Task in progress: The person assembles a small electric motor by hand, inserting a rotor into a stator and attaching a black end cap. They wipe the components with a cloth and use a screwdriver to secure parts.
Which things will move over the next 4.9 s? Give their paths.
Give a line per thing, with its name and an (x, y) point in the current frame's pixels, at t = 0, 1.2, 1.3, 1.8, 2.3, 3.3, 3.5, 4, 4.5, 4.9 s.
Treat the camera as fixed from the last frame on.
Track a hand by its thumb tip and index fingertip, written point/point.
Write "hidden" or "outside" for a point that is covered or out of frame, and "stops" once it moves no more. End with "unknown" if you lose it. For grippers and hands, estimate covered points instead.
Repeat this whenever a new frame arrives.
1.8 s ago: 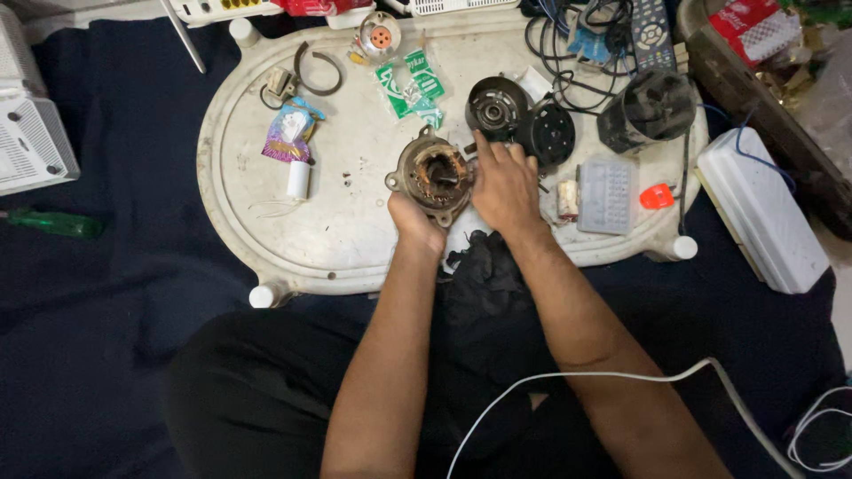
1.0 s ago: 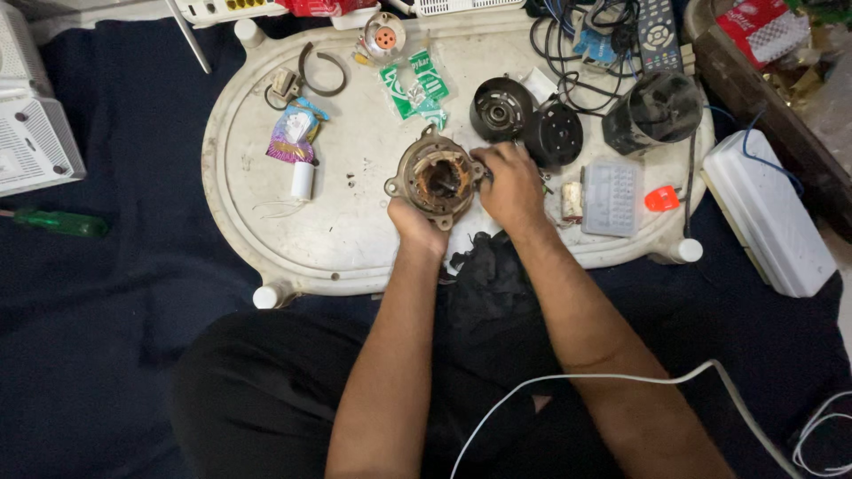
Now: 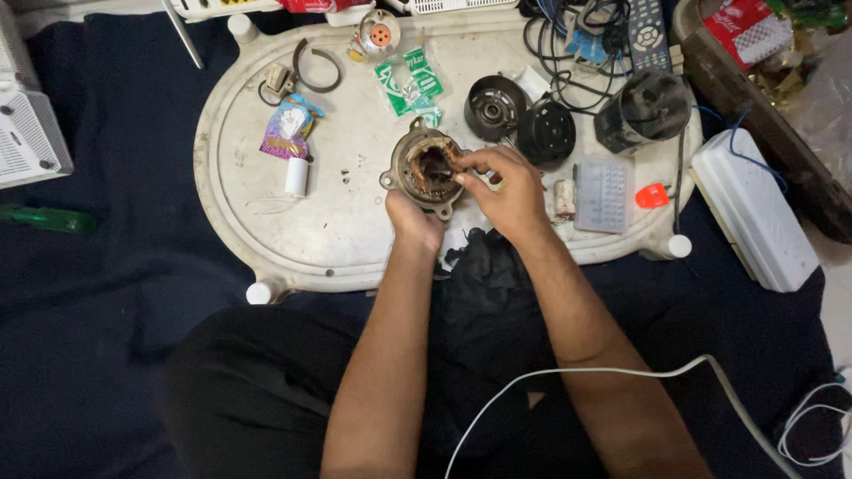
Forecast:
round metal motor housing with copper-wound stator: (430, 170) (438, 169) (438, 169) (441, 169) (443, 169) (451, 173) (451, 177) (453, 181) (445, 179) (441, 179)
small light-green screwdriver: hidden (492, 175) (495, 174) (492, 176) hidden hidden hidden hidden (518, 192) (518, 192)
left hand: (402, 174)/(426, 150) (410, 170)/(433, 151) (412, 170)/(433, 152) (416, 164)/(440, 148) (416, 168)/(439, 148) (426, 181)/(454, 160) (428, 180)/(457, 159) (403, 168)/(405, 179) (429, 161)/(426, 149) (427, 168)/(425, 148)
right hand: (460, 178)/(463, 161) (469, 174)/(473, 157) (470, 175)/(473, 156) (462, 179)/(466, 160) (463, 183)/(461, 166) (464, 176)/(471, 164) (467, 178)/(475, 171) (462, 176)/(473, 169) (471, 156)/(465, 132) (472, 160)/(467, 134)

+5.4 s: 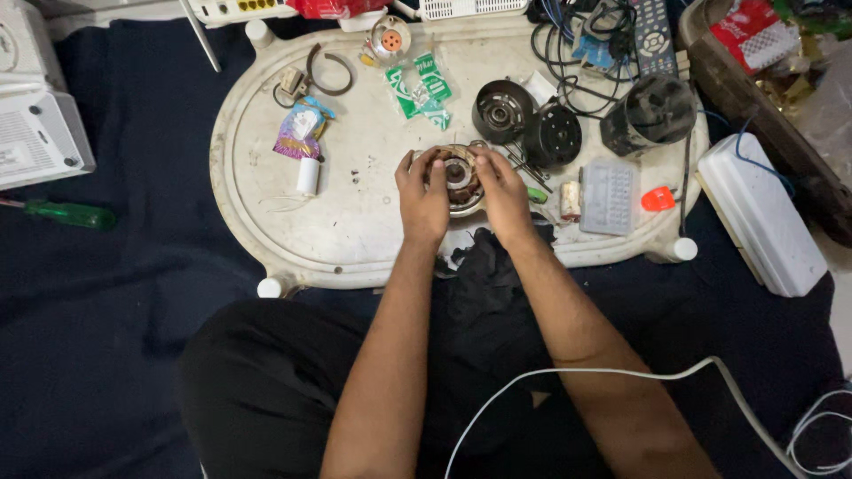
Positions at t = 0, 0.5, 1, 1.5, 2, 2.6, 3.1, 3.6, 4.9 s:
round metal motor housing with copper-wound stator: (455, 178) (460, 190) (455, 190) (459, 182) (459, 177) (459, 173) (460, 178) (456, 177) (475, 177)
left hand: (438, 164)/(435, 151) (449, 170)/(445, 165) (445, 173)/(439, 164) (444, 161)/(444, 158) (447, 160)/(443, 150) (450, 158)/(446, 149) (442, 162)/(439, 156) (437, 162)/(436, 156) (458, 161)/(459, 146)
right hand: (482, 160)/(472, 152) (478, 169)/(478, 163) (475, 178)/(474, 161) (476, 161)/(473, 151) (478, 163)/(475, 147) (482, 161)/(476, 147) (487, 154)/(468, 146) (475, 154)/(468, 148) (479, 174)/(480, 158)

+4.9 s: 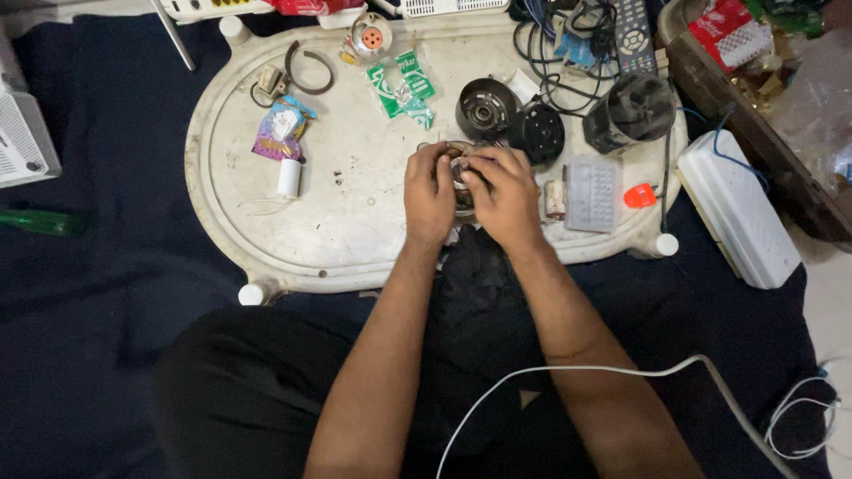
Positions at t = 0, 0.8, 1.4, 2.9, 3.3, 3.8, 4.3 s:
left hand: (443, 160)/(444, 146) (452, 165)/(452, 147) (434, 173)/(437, 163) (462, 179)/(439, 164) (464, 181)/(445, 164) (459, 178)/(446, 161) (460, 167)/(442, 153)
right hand: (465, 173)/(465, 157) (471, 169)/(475, 158) (487, 161)/(490, 145) (482, 177)/(490, 135) (488, 183)/(489, 137) (476, 188)/(486, 131) (482, 183)/(479, 140)

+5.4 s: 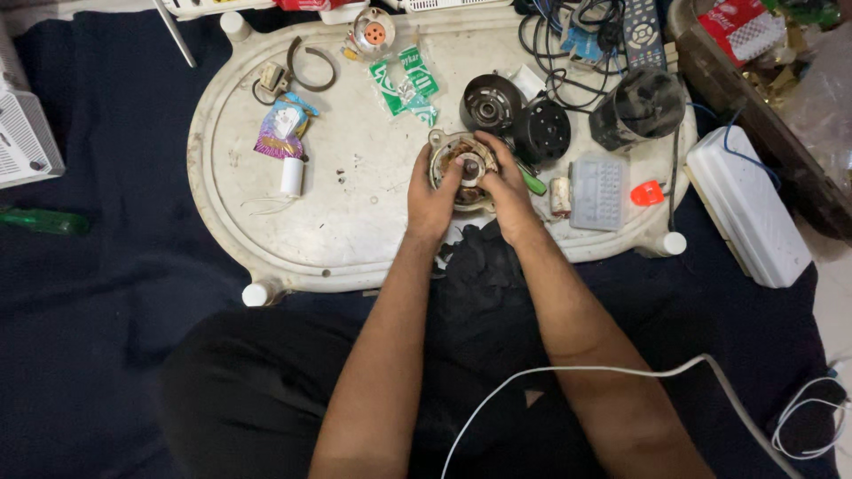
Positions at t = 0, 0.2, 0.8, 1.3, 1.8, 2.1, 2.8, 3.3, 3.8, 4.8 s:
left hand: (458, 161)/(436, 141) (455, 159)/(434, 144) (466, 159)/(453, 156) (462, 158)/(452, 157) (460, 161)/(449, 155) (464, 163)/(452, 155) (451, 156)/(432, 147) (435, 160)/(437, 143) (454, 161)/(438, 142) (469, 169)/(462, 143)
right hand: (479, 178)/(476, 136) (479, 175)/(475, 133) (490, 152)/(485, 140) (485, 154)/(482, 143) (482, 156)/(482, 144) (483, 156)/(482, 142) (511, 140)/(493, 133) (481, 157)/(488, 132) (473, 166)/(474, 144) (477, 159)/(480, 140)

